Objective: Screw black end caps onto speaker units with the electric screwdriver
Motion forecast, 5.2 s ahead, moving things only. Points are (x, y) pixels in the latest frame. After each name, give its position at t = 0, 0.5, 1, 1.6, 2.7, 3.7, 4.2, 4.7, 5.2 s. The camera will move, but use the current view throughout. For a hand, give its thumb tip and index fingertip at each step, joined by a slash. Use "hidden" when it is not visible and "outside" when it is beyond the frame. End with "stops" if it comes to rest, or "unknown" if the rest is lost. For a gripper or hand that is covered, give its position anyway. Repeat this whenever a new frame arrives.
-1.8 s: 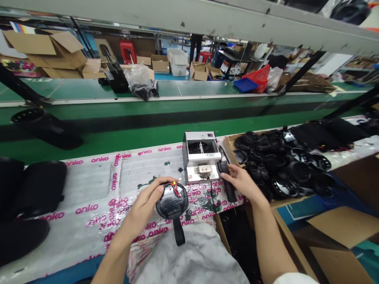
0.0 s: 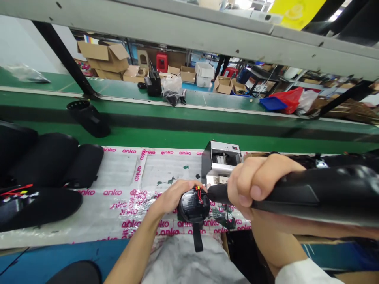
black electric screwdriver: hidden hidden hidden (322, 184) (270, 171) (258, 166) (256, 170) (227, 160) (337, 185)
left hand: (195, 181)/(207, 193) (194, 182)/(205, 190) (194, 180)/(200, 197) (190, 206)/(185, 186) (193, 204)/(196, 183) (194, 204)/(196, 183) (194, 204)/(197, 184) (209, 221)/(195, 188) (207, 214)/(190, 184)

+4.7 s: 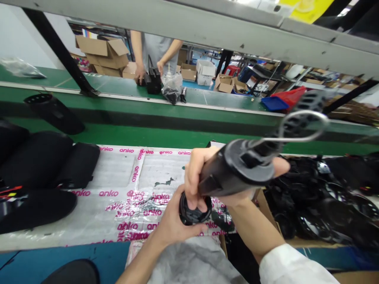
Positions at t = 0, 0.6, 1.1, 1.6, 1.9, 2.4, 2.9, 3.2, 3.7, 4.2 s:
black electric screwdriver: (231, 170) (350, 195) (268, 182) (297, 231) (282, 227) (271, 248) (307, 206) (318, 201) (274, 190) (267, 235)
left hand: (207, 226)/(194, 191) (205, 218)/(188, 186) (206, 219)/(188, 186) (209, 224)/(189, 187) (210, 225)/(190, 187) (206, 221)/(191, 187) (209, 221)/(189, 186) (207, 219)/(189, 186) (209, 222)/(189, 186) (209, 225)/(190, 187)

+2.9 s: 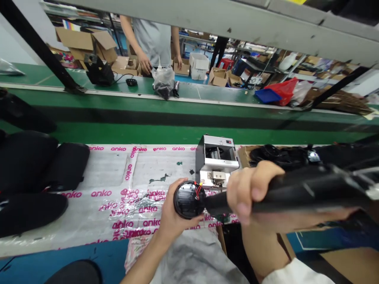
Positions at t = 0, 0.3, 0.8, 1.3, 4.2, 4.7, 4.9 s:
black electric screwdriver: (293, 192) (309, 185) (265, 178) (250, 223) hidden (236, 200) (238, 200)
black speaker unit with loose wires: hidden hidden hidden hidden outside (65, 168) (108, 178)
left hand: (204, 214)/(183, 181) (202, 212)/(183, 180) (203, 214)/(183, 180) (204, 217)/(184, 181) outside unknown
right hand: outside/(268, 208) outside/(273, 178) (331, 184)/(254, 175) (253, 234)/(253, 257) unknown

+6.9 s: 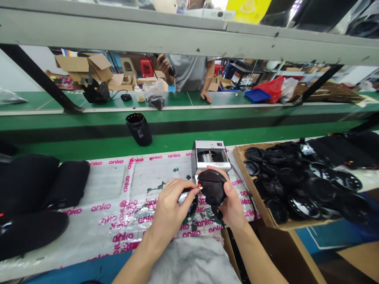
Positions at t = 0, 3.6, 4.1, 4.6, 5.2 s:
round black end cap: (212, 187) hidden (204, 203) stops
translucent plastic bag of screws: hidden (178, 121) (203, 142) (291, 216) (268, 175)
left hand: (196, 188)/(196, 190) (175, 124)/(171, 121) unknown

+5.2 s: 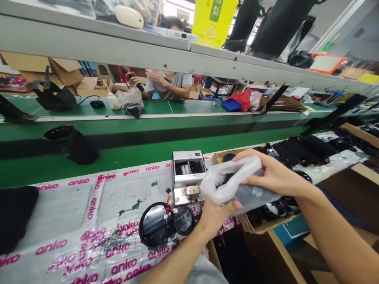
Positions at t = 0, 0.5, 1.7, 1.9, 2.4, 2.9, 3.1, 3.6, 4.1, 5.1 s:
translucent plastic bag of screws: (240, 185) (227, 168) (226, 163) (226, 163) (226, 163) (224, 163) (225, 163) (226, 162) (221, 162) (222, 161)
left hand: (243, 201)/(230, 175) (229, 177)/(223, 164) (219, 168)/(230, 163) (219, 169)/(230, 163) stops
right hand: (239, 180)/(234, 162) (215, 154)/(217, 148) (210, 149)/(218, 148) (210, 148)/(218, 149) (211, 150)/(215, 149) (212, 150)/(215, 151) (212, 150)/(215, 151) (213, 149)/(214, 150) (210, 150)/(212, 150) (218, 149)/(223, 147)

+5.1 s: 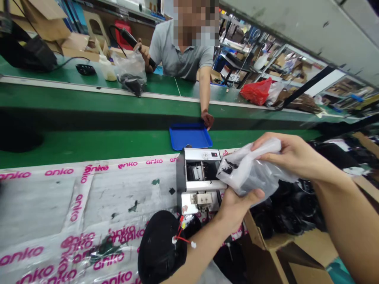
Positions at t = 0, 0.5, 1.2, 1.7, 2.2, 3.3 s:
translucent plastic bag of screws: (252, 170) (263, 145) (211, 130) (208, 129) (207, 129) (210, 131)
left hand: (267, 191)/(254, 169) (276, 162)/(248, 150) (212, 139)/(215, 139) (209, 138)/(211, 140) stops
right hand: (252, 155)/(254, 151) (270, 126)/(271, 123) (200, 118)/(201, 114) (199, 119)/(199, 112) (201, 120)/(203, 115) (212, 119)/(214, 117)

